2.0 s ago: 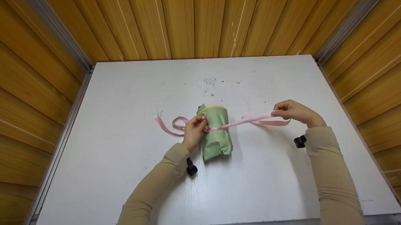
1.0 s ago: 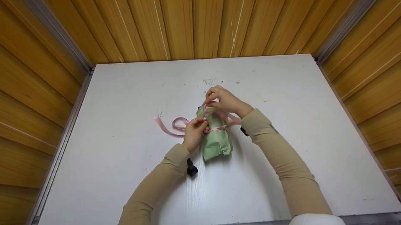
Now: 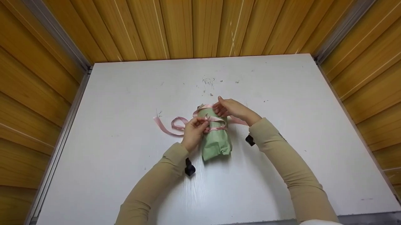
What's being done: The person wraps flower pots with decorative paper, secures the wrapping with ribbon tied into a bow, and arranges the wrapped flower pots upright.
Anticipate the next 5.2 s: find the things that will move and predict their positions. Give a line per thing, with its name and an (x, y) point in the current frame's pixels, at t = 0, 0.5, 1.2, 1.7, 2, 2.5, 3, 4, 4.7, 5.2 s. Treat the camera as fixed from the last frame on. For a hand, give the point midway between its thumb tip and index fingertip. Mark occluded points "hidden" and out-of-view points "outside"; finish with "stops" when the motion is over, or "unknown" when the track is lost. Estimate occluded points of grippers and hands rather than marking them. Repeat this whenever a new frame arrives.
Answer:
left hand: (212, 123) (213, 124) (214, 124) (213, 124) (202, 117) (203, 120) (192, 116) (181, 113) (231, 131) (244, 146)
right hand: (218, 105) (213, 113) (213, 122) (214, 122) (214, 123) (214, 124) (215, 124) (219, 114) (221, 111) (223, 113)

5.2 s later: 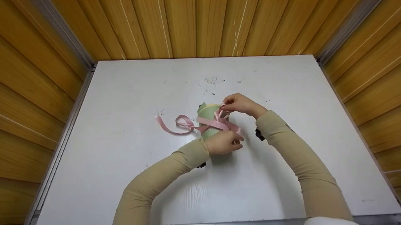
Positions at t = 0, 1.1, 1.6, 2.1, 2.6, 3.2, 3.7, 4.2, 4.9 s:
left hand: (246, 145) (219, 113) (219, 113) (220, 114) (221, 116) (220, 115) (214, 114) (207, 118) (198, 122)
right hand: (224, 112) (220, 113) (223, 111) (222, 123) (222, 128) (224, 127) (222, 119) (231, 118) (245, 122)

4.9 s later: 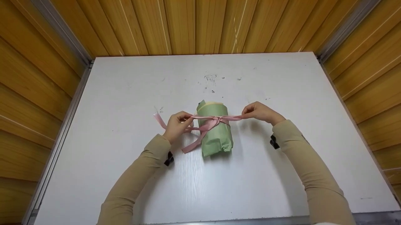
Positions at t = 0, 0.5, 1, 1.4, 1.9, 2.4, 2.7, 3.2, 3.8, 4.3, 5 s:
left hand: (197, 120) (196, 120) (195, 121) (193, 121) (192, 121) (194, 117) (198, 110) (202, 109) (202, 119) (212, 123) (211, 123)
right hand: (245, 120) (248, 123) (252, 126) (255, 129) (258, 129) (253, 119) (246, 106) (235, 102) (238, 109) (228, 117) (226, 117)

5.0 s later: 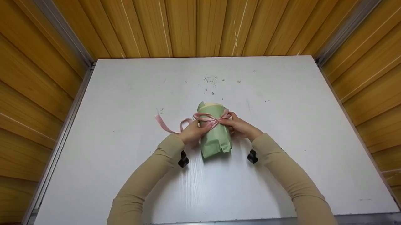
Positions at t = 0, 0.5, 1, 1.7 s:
flower pot wrapped in green paper: (215, 130) (214, 120) (210, 105) hidden
left hand: (211, 124) (210, 117) (209, 112) unknown
right hand: (225, 118) (225, 110) (222, 102) unknown

